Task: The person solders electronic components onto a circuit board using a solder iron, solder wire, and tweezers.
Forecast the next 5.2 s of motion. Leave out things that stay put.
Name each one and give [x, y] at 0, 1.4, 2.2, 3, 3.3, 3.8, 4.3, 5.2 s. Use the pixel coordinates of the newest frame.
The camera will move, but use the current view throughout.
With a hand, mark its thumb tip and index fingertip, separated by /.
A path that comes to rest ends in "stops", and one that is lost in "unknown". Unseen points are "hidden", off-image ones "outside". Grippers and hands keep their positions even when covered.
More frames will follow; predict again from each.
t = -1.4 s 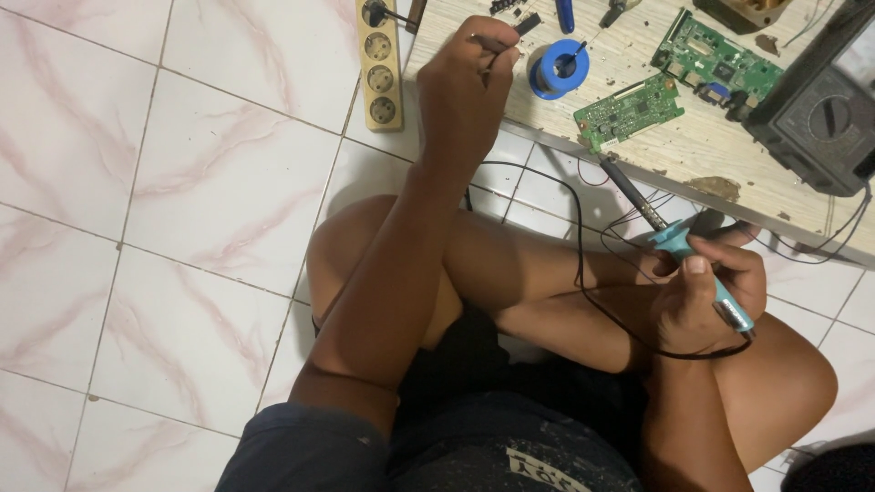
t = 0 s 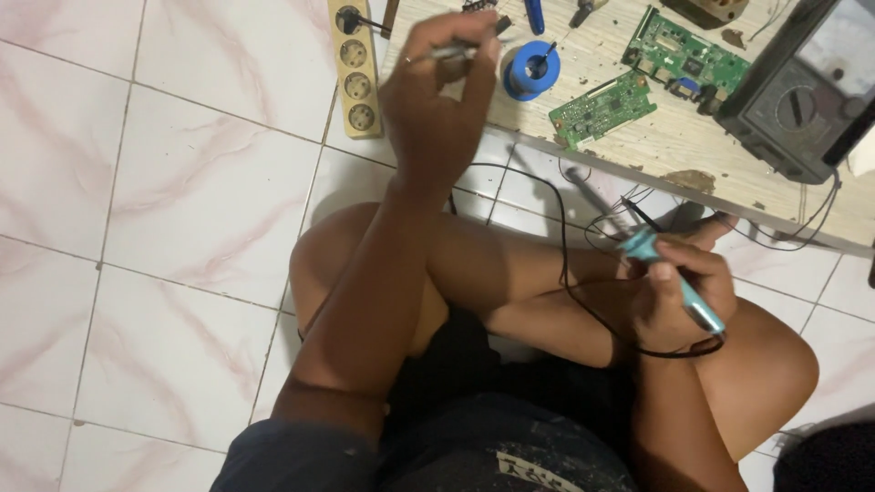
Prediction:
light blue soldering iron: [643, 246] [657, 214] [655, 277] [685, 214] [663, 217] stops
metal tweezers: [448, 52] [543, 121] [492, 84] [531, 114] [538, 124] stops
left hand: [491, 44]/[489, 28] [567, 127]/[567, 119] [530, 85]/[525, 82] [562, 116]/[559, 114] [556, 122]/[552, 130] [552, 116]/[552, 126] stops
right hand: [664, 259]/[662, 251] [683, 228]/[676, 222] [675, 292]/[666, 272] [709, 235]/[711, 228] [683, 230]/[685, 228] stops

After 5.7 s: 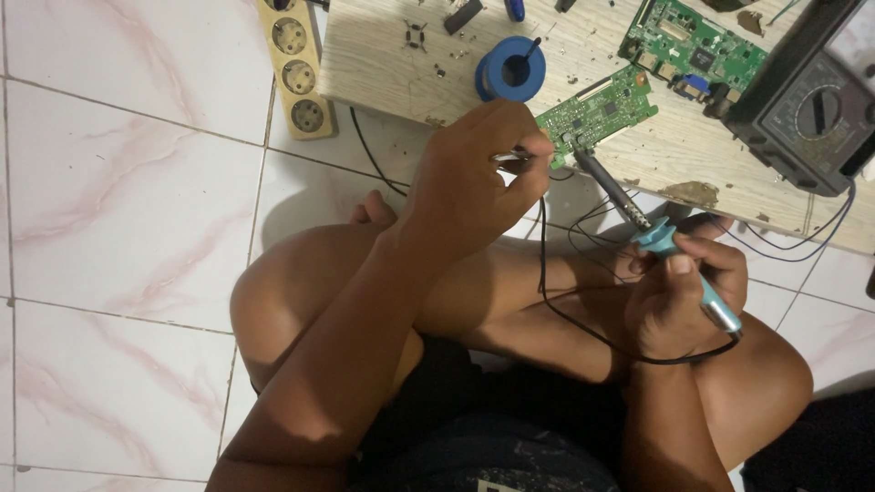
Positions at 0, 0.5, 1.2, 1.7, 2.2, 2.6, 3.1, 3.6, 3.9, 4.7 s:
light blue soldering iron: [658, 238] [659, 241] [680, 273] [613, 309] [681, 308] [648, 276] [670, 263] [658, 282] [706, 265] [693, 257]
metal tweezers: [515, 157] [515, 158] [501, 152] [432, 140] [504, 141] [522, 131] [522, 131] [523, 131] [523, 131] hidden
left hand: [536, 148]/[535, 161] [536, 150]/[535, 166] [535, 142]/[532, 155] [496, 116]/[484, 116] [536, 140]/[533, 133] [543, 132]/[556, 126] [538, 140]/[539, 132] [556, 132]/[537, 150] [567, 135]/[563, 129] [509, 161]/[522, 164]
right hand: [683, 259]/[681, 250] [686, 258]/[683, 252] [706, 298]/[711, 289] [626, 308]/[631, 293] [700, 328]/[691, 309] [677, 290]/[669, 285] [714, 284]/[702, 276] [693, 294]/[691, 283] [745, 285]/[731, 282] [729, 272]/[715, 277]

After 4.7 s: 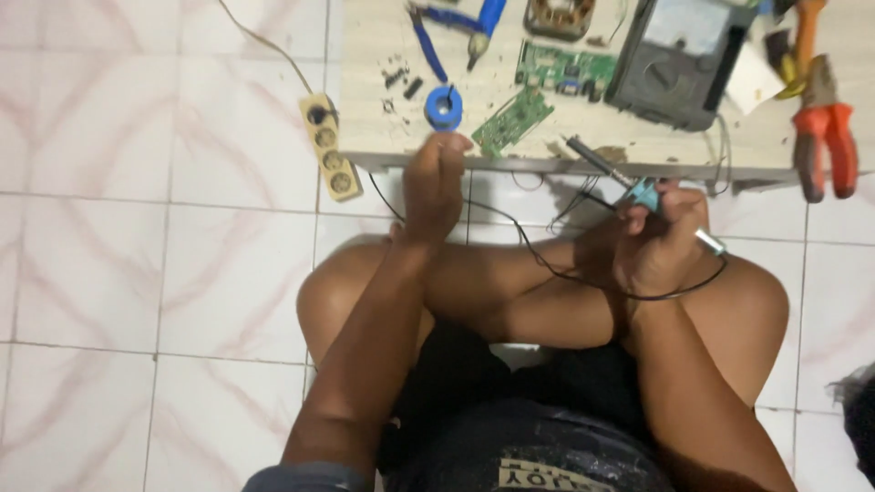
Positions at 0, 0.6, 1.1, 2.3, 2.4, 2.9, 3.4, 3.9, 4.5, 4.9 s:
light blue soldering iron: [643, 194] [635, 246] hidden [807, 209] [801, 207] [768, 192] [753, 194] [747, 199] [744, 204] [708, 198]
metal tweezers: hidden hidden hidden [510, 118] [515, 110] hidden hidden hidden hidden [541, 195]
small narrow green circuit board: [511, 122] [511, 122] [511, 122] [585, 110] [587, 109] [564, 92] [553, 99] stops
blue solder wire spool: [443, 108] [443, 108] [443, 108] [443, 108] [443, 108] [443, 108] [443, 108] [443, 108] [441, 75] [575, 219]
left hand: [450, 145]/[467, 146] [494, 196]/[475, 172] [683, 307]/[668, 286] [522, 128]/[520, 100] [522, 121]/[520, 102] [567, 197]/[597, 134] [557, 179]/[555, 154] [476, 111]/[467, 78] [468, 92]/[460, 55] [587, 241]/[585, 199]
right hand: [676, 199]/[667, 207] [662, 250]/[650, 256] [723, 327]/[708, 335] [853, 227]/[840, 233] [847, 224]/[830, 234] [807, 206]/[797, 215] [797, 207]/[785, 209] [788, 204]/[774, 204] [783, 214]/[767, 218] [667, 240]/[703, 227]

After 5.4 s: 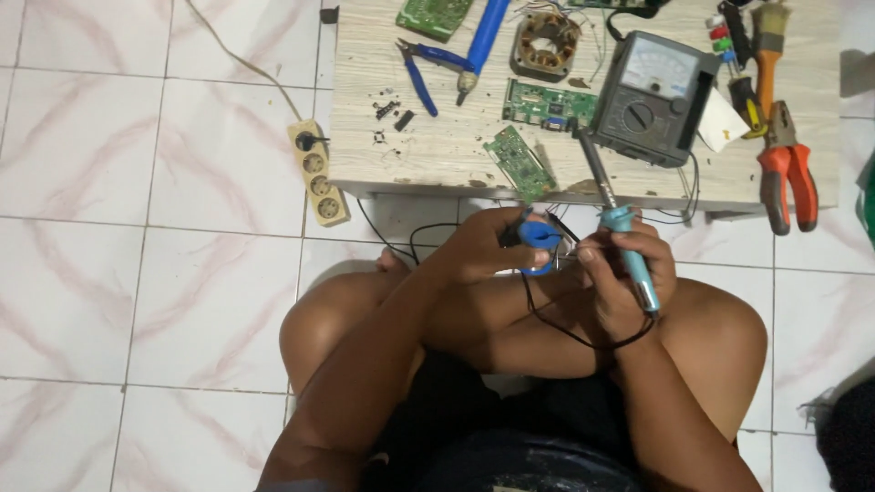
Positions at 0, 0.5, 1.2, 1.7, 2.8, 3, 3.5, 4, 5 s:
light blue soldering iron: [617, 220] [633, 214] [621, 194] [605, 192] [588, 189] stops
metal tweezers: [515, 225] [475, 243] hidden hidden hidden hidden hidden hidden hidden
blue solder wire spool: [539, 246] [489, 193] [468, 117] [473, 122] [473, 121] [476, 123] stops
left hand: [548, 257]/[547, 229] [510, 192]/[507, 182] [496, 130]/[473, 125] [494, 141]/[477, 121] [493, 145]/[474, 123] [493, 150]/[474, 122] stops
right hand: [589, 249]/[619, 242] [639, 247]/[642, 232] [638, 198]/[646, 197] [621, 195]/[627, 193] [604, 191]/[610, 194] [602, 188]/[610, 191] [598, 192]/[605, 192] stops

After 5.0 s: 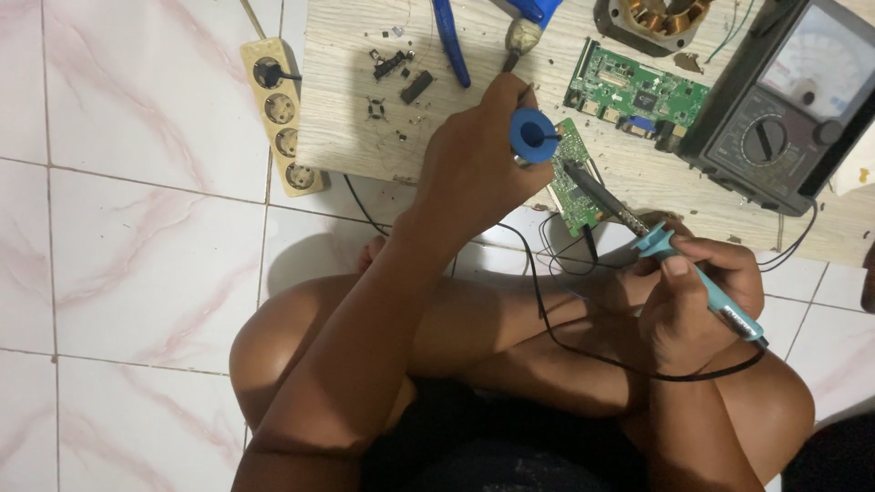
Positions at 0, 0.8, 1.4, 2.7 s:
blue solder wire spool: [532, 137] [532, 135] [533, 138] [501, 135]
left hand: [545, 167]/[528, 121] [547, 167]/[527, 120] [550, 168]/[531, 119] [535, 151]/[494, 107]

